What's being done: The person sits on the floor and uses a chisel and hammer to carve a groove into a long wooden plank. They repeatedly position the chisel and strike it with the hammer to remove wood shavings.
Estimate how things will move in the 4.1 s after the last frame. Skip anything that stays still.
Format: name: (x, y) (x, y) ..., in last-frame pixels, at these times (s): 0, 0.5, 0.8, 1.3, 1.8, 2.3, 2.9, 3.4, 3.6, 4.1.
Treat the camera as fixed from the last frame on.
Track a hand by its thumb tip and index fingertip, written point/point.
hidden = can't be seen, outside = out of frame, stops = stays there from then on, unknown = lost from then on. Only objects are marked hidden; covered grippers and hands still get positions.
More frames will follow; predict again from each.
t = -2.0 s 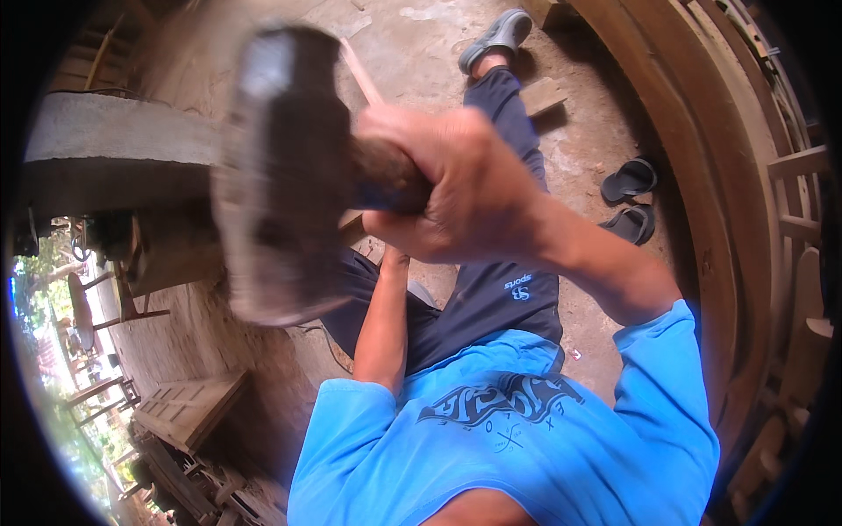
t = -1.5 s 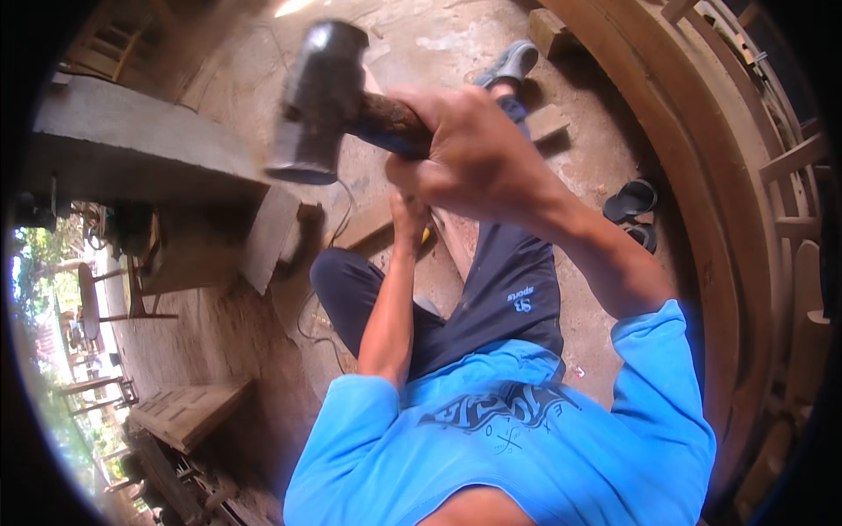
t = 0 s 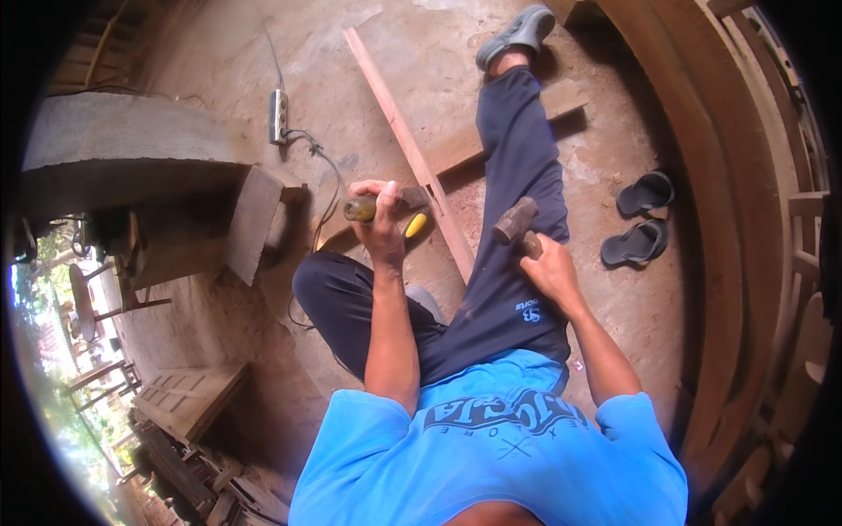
steel club hammer with wooden handle: (526, 237) (525, 233) (524, 233) (491, 181) (402, 186) (405, 178) (484, 178) (473, 186) (472, 187) (397, 168)
wide chisel with olive handle: (375, 206) (396, 213) (397, 214) (398, 211) (399, 207) (403, 198) (392, 208) (396, 213) (395, 210) (394, 205)
left hand: (391, 188)/(380, 191) (411, 198)/(399, 199) (414, 200)/(401, 202) (416, 197)/(403, 196) (416, 194)/(403, 182) (419, 180)/(412, 173) (404, 189)/(397, 195) (412, 195)/(405, 191) (410, 192)/(404, 197) (418, 189)/(418, 178)
right hand: (529, 256)/(535, 250) (526, 252)/(530, 244) (527, 254)/(530, 243) (497, 214)/(502, 199) (439, 200)/(439, 184) (441, 190)/(439, 176) (489, 210)/(491, 191) (485, 217)/(485, 196) (483, 217)/(485, 200) (426, 212)/(427, 192)

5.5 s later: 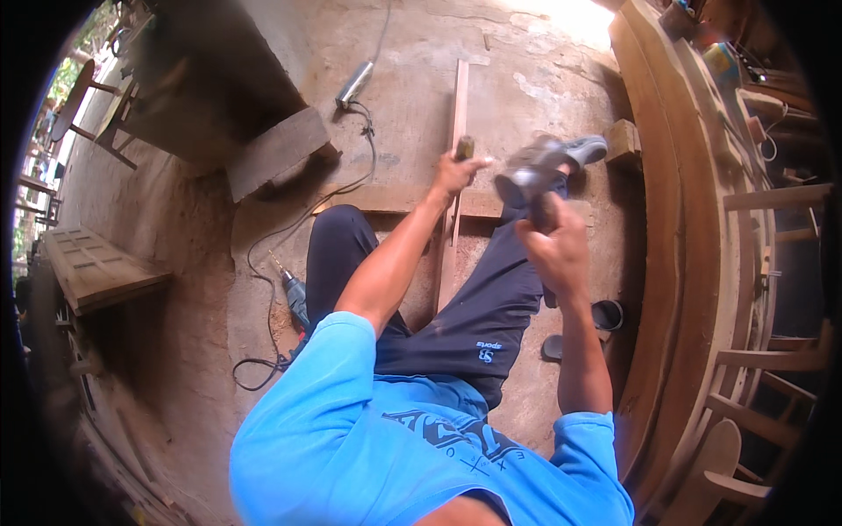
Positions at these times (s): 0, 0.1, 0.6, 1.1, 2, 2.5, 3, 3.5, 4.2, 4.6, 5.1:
steel club hammer with wooden handle: (537, 195) (590, 175) (490, 201) (687, 202) (499, 237) (503, 316) (504, 307) (504, 304) (507, 304) (506, 303) (620, 149)
wide chisel with olive handle: (463, 155) (465, 176) (459, 193) (453, 212) (464, 221) (419, 162) (395, 191) stops
narrow chisel with yellow and black handle: (404, 246) (404, 246) (404, 246) (404, 246) (404, 246) (404, 246) (404, 246) (396, 249) (419, 197) (426, 200) (447, 204)
left hand: (487, 161)/(476, 164) (491, 177)/(476, 180) (475, 191)/(473, 180) (483, 218)/(471, 219) (482, 215)/(475, 210) (424, 173)/(411, 158) (408, 197)/(409, 182) (416, 252)/(406, 236) (435, 173)/(428, 169) (444, 180)/(438, 174) (473, 206)/(463, 202)
right hand: (523, 222)/(530, 211) (557, 206)/(565, 199) (488, 226)/(495, 212) (611, 194)/(626, 186) (496, 260)/(506, 250) (493, 335)/(499, 334) (497, 325)/(502, 328) (496, 321)/(499, 325) (496, 321)/(500, 324) (497, 322)/(501, 325) (578, 171)/(590, 178)

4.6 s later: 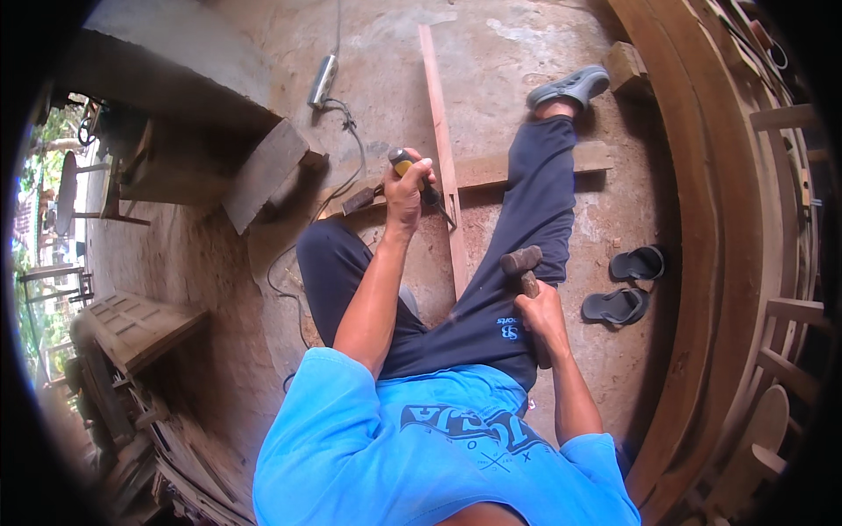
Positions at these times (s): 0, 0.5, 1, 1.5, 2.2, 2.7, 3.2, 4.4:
steel club hammer with wooden handle: (528, 277) (581, 94) (496, 231) (567, 306) (564, 314) stops
narrow chisel with yellow and black handle: (420, 183) (435, 185) (452, 187) (457, 251) (463, 259) (461, 268) (459, 274) (488, 287)
left hand: (425, 161)/(418, 156) (464, 182)/(451, 181) (478, 188)/(468, 183) (482, 259)/(471, 259) (492, 261)/(470, 231) (473, 284)/(470, 264) (451, 281)/(438, 266) (511, 339)/(521, 305)
right hand: (521, 298)/(527, 300) (548, 130)/(570, 134) (499, 262)/(504, 249) (561, 302)/(569, 306) (477, 240)/(464, 241) (465, 267)/(454, 268) (462, 271)/(453, 280) (518, 299)/(494, 298)

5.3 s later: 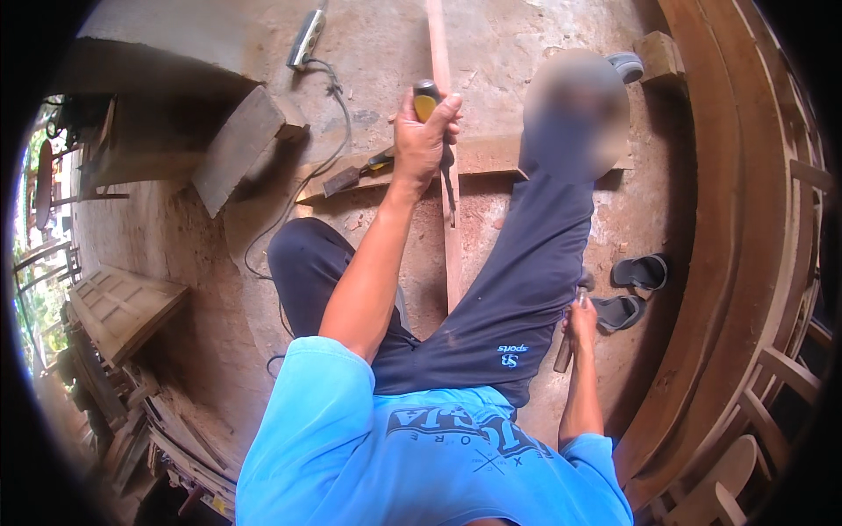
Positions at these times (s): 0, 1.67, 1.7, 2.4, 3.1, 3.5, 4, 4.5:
steel club hammer with wooden handle: (575, 313) (501, 119) (512, 129) (545, 269) (545, 264) (544, 261) (714, 270) (508, 260)
narrow chisel with yellow and black handle: (434, 131) (449, 149) (450, 152) (456, 257) (423, 185) (420, 198) (477, 229) (464, 225)
left hand: (456, 97)/(447, 94) (475, 122)/(466, 131) (477, 124)/(468, 133) (488, 266)/(473, 257) (442, 161)/(439, 163) (439, 180)/(433, 183) (514, 232)/(492, 231) (493, 224)/(483, 224)
right hand: (570, 297)/(572, 300) (507, 149)/(511, 151) (517, 160)/(521, 162) (533, 278)/(537, 280) (529, 273)/(534, 276) (528, 270)/(534, 275) (668, 283)/(682, 258) (520, 270)/(529, 252)

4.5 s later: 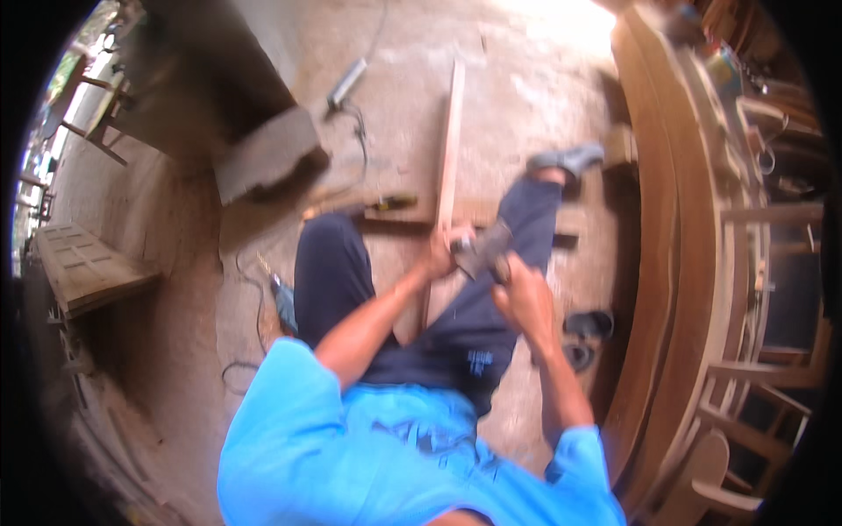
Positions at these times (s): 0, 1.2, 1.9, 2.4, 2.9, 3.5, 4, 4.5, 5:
steel club hammer with wooden handle: (495, 260) (504, 327) (503, 326) (507, 320) (779, 223) (654, 247) (497, 337) (502, 322) (504, 323)
narrow chisel with yellow and black handle: (459, 245) (449, 298) (434, 202) (448, 219) (462, 227) (455, 238) (451, 214) (448, 202) (448, 202)
left hand: (481, 246)/(473, 245) (450, 297)/(457, 300) (455, 198)/(446, 199) (475, 235)/(463, 231) (486, 246)/(472, 242) (483, 235)/(467, 235) (475, 216)/(463, 220) (470, 201)/(460, 215) (474, 189)/(461, 199)
right hand: (503, 268)/(510, 255) (495, 340)/(498, 340) (494, 339)/(499, 341) (499, 330)/(503, 330) (802, 222)/(795, 218) (601, 247)/(609, 254) (487, 345)/(489, 347) (491, 334)/(493, 335) (489, 332)/(493, 333)

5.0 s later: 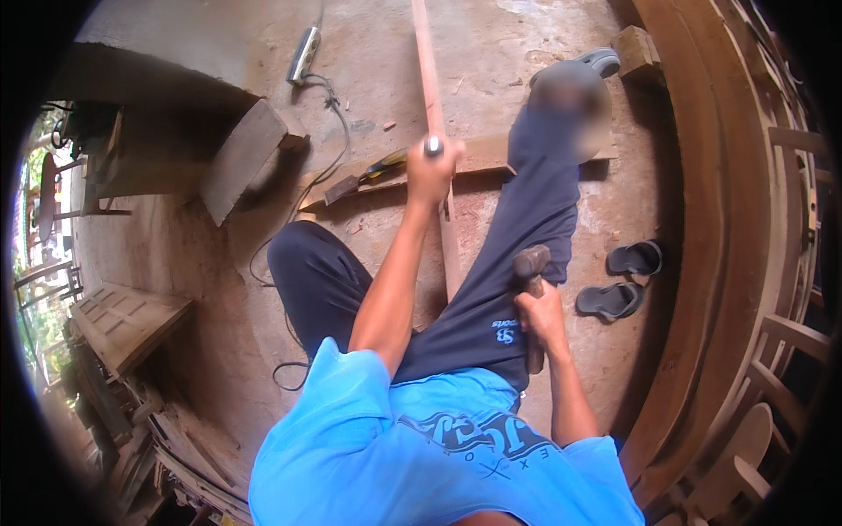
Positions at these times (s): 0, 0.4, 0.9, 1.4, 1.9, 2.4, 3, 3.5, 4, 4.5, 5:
steel club hammer with wooden handle: (534, 283) (534, 281) (534, 280) (534, 279) (536, 280) (546, 270) (495, 215) hidden hidden (549, 245) (530, 278)
narrow chisel with yellow and black handle: (435, 160) (435, 147) (435, 146) (381, 97) (400, 160) (461, 202) (451, 202) (465, 202) (463, 199) (456, 204) (445, 171)
left hand: (464, 137)/(451, 153) (459, 117)/(450, 129) (452, 121)/(447, 129) (407, 41)/(395, 52) (405, 128)/(397, 129) (493, 202)/(475, 204) (478, 200)/(484, 193) (491, 210)/(475, 212) (494, 205)/(475, 208) (494, 206)/(473, 195) (481, 110)/(472, 123)
right hand: (519, 297)/(523, 297) (519, 296)/(524, 298) (518, 296)/(523, 296) (519, 295)/(526, 297) (520, 294)/(527, 296) (529, 281)/(536, 282) (507, 242)/(517, 227) unknown

